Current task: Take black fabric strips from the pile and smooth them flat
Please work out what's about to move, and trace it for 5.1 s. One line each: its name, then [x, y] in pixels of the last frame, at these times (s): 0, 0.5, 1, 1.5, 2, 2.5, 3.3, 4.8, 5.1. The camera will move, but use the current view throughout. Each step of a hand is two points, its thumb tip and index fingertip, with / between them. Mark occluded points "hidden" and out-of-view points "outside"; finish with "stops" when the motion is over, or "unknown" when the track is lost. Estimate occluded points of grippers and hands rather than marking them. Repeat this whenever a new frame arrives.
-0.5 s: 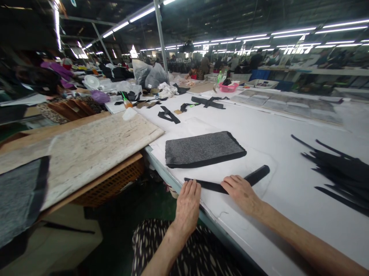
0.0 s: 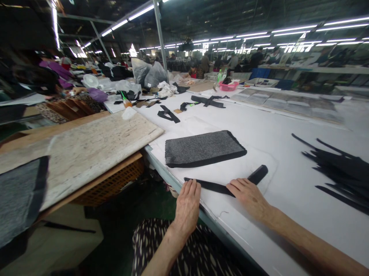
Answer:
black fabric strip: [229, 191] [232, 192] [230, 189] [230, 187] [230, 186] [230, 186] [234, 193] [231, 181] [229, 180]
right hand: [237, 188]/[228, 189] [240, 188]/[234, 192] [238, 186]/[232, 189] [239, 185]/[233, 188] [239, 185]/[233, 188] [239, 185]/[233, 187] [237, 187]/[239, 190] [215, 182]/[213, 184] [218, 179]/[215, 183]

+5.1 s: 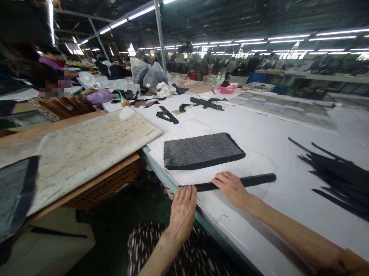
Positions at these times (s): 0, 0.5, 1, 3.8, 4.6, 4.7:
black fabric strip: [229, 183] [231, 183] [232, 182] [214, 196] [202, 197] [201, 199]
left hand: [187, 202]/[196, 187] [191, 196]/[195, 186] [198, 194]/[203, 183] [194, 196]/[197, 191] [193, 199]/[187, 210] [193, 200]/[188, 209]
right hand: [217, 181]/[215, 185] [218, 184]/[214, 184] [218, 185]/[215, 185] [227, 199]/[214, 198] [207, 194]/[206, 197] [207, 194]/[206, 197]

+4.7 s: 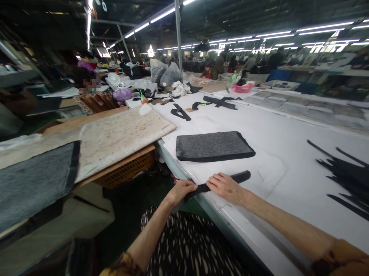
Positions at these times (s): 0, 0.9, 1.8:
black fabric strip: [206, 187] [196, 195] [182, 200]
left hand: [199, 187]/[194, 194] [188, 194]/[184, 202] [162, 204]/[155, 214]

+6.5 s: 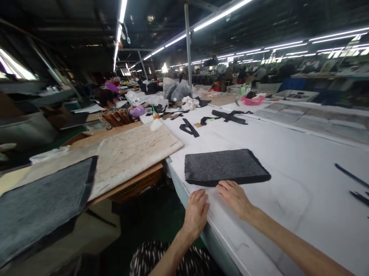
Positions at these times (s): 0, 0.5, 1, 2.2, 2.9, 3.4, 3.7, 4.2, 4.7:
black fabric strip: hidden [228, 181] [228, 181] [360, 161] [242, 189] [241, 190] stops
left hand: [205, 203]/[210, 197] [203, 203]/[209, 198] [199, 194]/[205, 186] [208, 173]/[210, 175] [200, 182]/[205, 192] [199, 201]/[206, 192] [198, 199]/[204, 199] [200, 208]/[204, 208] [199, 209]/[205, 205]
right hand: [219, 192]/[216, 191] [207, 181]/[207, 186] [207, 183]/[207, 186] outside [222, 203]/[224, 207] [217, 196]/[215, 198] [213, 196]/[215, 200] [216, 199]/[215, 202] [215, 201]/[210, 201]

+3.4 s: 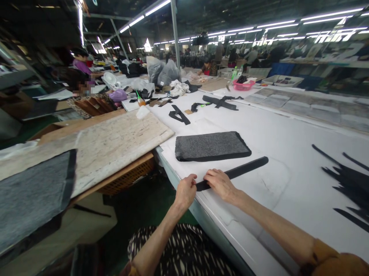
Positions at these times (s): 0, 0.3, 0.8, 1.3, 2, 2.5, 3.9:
black fabric strip: [231, 174] [230, 176] [231, 175] [230, 176] [226, 179] [224, 178] [196, 200]
left hand: [192, 187]/[198, 178] [191, 185]/[197, 185] [193, 193]/[197, 193] [191, 194]/[198, 191] [182, 186]/[186, 195] [186, 189]/[185, 198] [165, 208]/[165, 210]
right hand: [209, 181]/[206, 183] [205, 181]/[206, 185] [207, 184]/[207, 187] [207, 186]/[202, 186] [203, 188]/[197, 188] [205, 186]/[203, 188] [201, 195]/[200, 198]

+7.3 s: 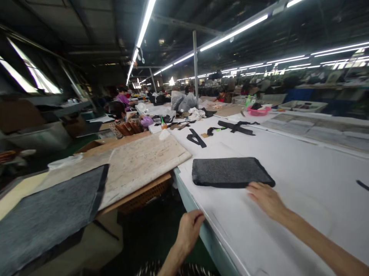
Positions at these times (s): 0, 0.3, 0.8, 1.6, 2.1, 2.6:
left hand: [202, 216]/[206, 223] [199, 211]/[205, 213] [212, 196]/[212, 192] [206, 196]/[213, 190] [209, 197]/[210, 188] [206, 197]/[208, 189]

